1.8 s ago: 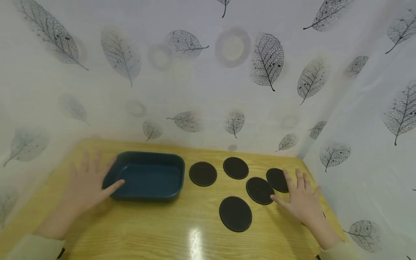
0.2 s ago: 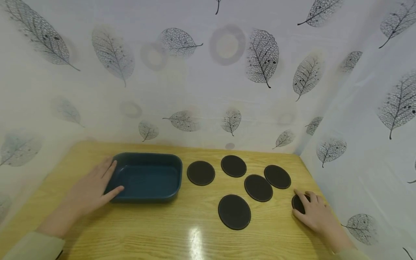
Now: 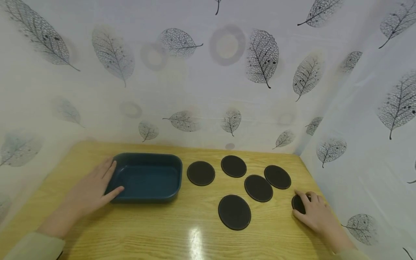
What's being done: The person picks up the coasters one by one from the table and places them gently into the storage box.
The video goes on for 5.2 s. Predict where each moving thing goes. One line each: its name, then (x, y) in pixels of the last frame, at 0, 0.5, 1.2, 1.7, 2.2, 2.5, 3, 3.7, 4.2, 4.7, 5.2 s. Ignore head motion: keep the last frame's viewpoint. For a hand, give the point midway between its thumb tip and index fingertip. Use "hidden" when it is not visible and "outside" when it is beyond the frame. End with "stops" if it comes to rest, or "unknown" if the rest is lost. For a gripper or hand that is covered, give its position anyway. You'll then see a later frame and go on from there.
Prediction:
round black coaster: (304, 204) (302, 202) (285, 184) (264, 171) (238, 164) (223, 161) (195, 164) (161, 172) (157, 178) (158, 183) (160, 182)
right hand: (294, 200) (293, 199) (277, 182) (257, 170) (231, 163) (215, 161) (186, 165) (150, 174) (145, 179) (150, 177) (172, 169)

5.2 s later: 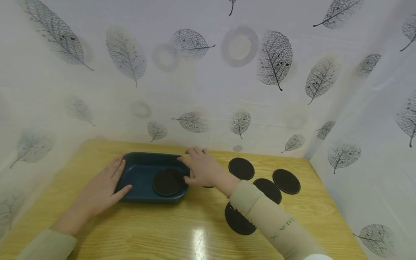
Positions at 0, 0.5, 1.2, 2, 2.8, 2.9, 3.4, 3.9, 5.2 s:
round black coaster: (209, 175) (209, 175) (209, 175) (208, 175) (207, 174) (207, 174) (207, 167) (198, 163) (159, 176)
right hand: (180, 169) (201, 165) (200, 172) (198, 175) (198, 177) (198, 175) (198, 167) (188, 166) (148, 177)

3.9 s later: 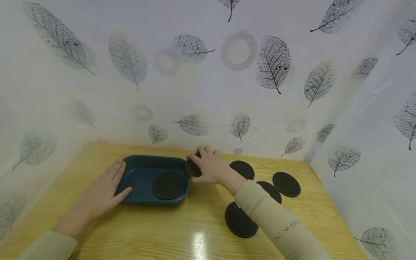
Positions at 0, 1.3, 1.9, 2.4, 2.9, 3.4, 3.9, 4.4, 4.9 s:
round black coaster: (198, 165) (159, 178) (159, 182) (162, 184) stops
right hand: (188, 168) (148, 179) (149, 181) (156, 180) (172, 173) (196, 165) (213, 163) (224, 165) (227, 169)

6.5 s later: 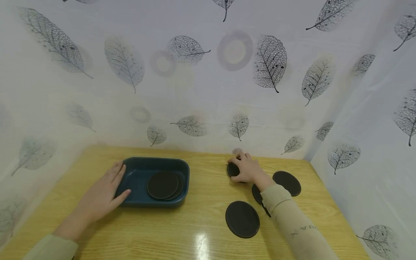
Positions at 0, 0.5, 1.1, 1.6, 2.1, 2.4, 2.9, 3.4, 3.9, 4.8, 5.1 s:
round black coaster: (237, 169) (229, 164) (214, 162) (198, 164) (182, 170) (174, 173) (165, 179) (163, 183) (165, 185) stops
right hand: (229, 170) (221, 165) (206, 166) (190, 168) (174, 173) (166, 177) (156, 183) (154, 183) (164, 183) (195, 190) (206, 197)

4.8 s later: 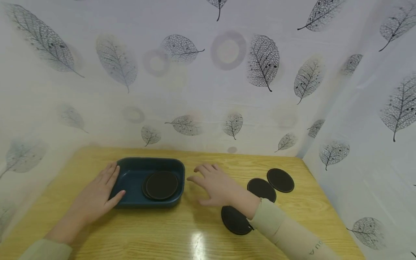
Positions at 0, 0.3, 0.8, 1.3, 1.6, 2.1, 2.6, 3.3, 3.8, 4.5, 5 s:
round black coaster: (237, 220) (237, 220) (237, 220) (237, 220) (236, 215) (236, 214) (236, 211) (223, 190) (205, 178) (181, 173) (167, 177)
right hand: (191, 189) (202, 196) (215, 209) (223, 217) (223, 219) (224, 219) (223, 216) (211, 195) (194, 183) (169, 175) (154, 177)

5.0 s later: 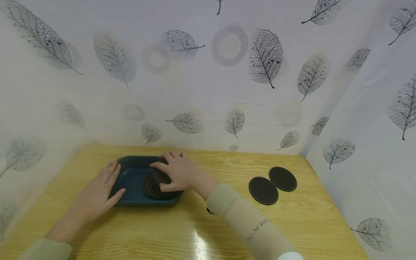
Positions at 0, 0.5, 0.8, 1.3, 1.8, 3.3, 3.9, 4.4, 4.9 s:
right hand: (154, 176) (148, 179) (147, 179) (156, 179) (174, 177) (244, 174) (256, 183) (253, 187) (252, 188)

